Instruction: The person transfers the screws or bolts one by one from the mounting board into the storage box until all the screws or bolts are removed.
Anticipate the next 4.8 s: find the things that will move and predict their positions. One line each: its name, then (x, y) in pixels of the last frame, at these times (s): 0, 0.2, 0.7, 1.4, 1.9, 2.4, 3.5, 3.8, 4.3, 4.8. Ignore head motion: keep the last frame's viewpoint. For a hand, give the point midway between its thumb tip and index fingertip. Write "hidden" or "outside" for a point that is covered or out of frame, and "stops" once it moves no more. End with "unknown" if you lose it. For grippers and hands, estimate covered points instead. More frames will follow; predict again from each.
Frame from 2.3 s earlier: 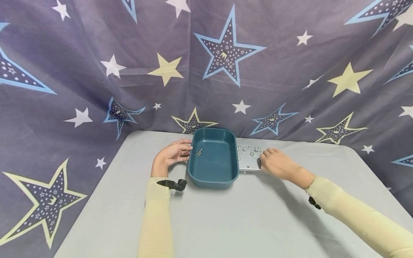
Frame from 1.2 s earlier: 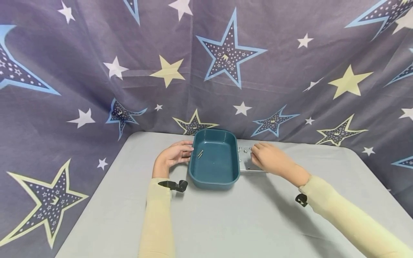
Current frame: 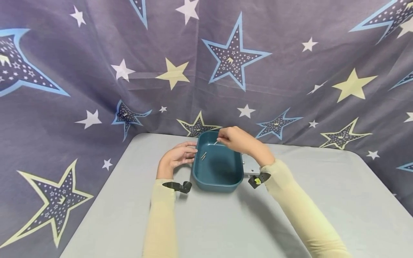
small silver screw: (216, 143) (213, 140) (212, 144) (209, 157) (210, 161) (210, 161) (205, 159) stops
right hand: (213, 142) (211, 139) (210, 143) (205, 154) (208, 156) (206, 156) (228, 133) (239, 137) (254, 148) (261, 155)

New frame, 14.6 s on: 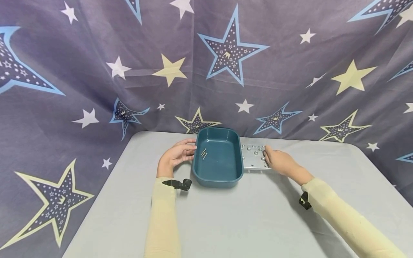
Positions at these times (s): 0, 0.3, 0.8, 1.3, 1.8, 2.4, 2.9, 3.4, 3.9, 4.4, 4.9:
small silver screw: hidden hidden hidden hidden hidden hidden hidden hidden (258, 147) (247, 131) (229, 121)
right hand: (260, 153) (260, 153) (260, 153) (259, 154) (259, 153) (260, 153) (259, 151) (260, 151) (255, 146) (245, 130) (226, 119)

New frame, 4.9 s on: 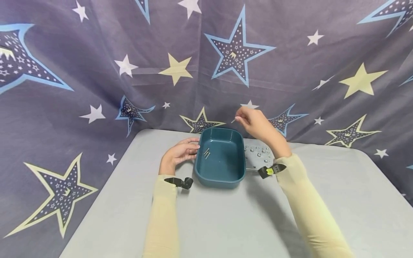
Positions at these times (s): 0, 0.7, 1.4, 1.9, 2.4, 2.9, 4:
small silver screw: (233, 121) (217, 128) (213, 146) (211, 153) (211, 154) (211, 155) (211, 158)
right hand: (231, 119) (213, 124) (209, 142) (206, 148) (206, 150) stops

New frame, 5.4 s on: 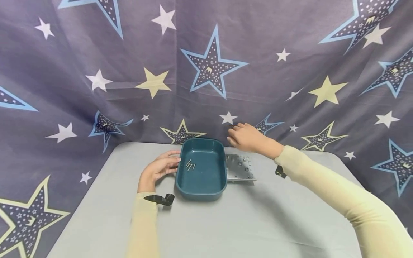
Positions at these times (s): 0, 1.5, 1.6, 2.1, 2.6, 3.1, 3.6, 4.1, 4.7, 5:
right hand: (226, 139) (242, 155) stops

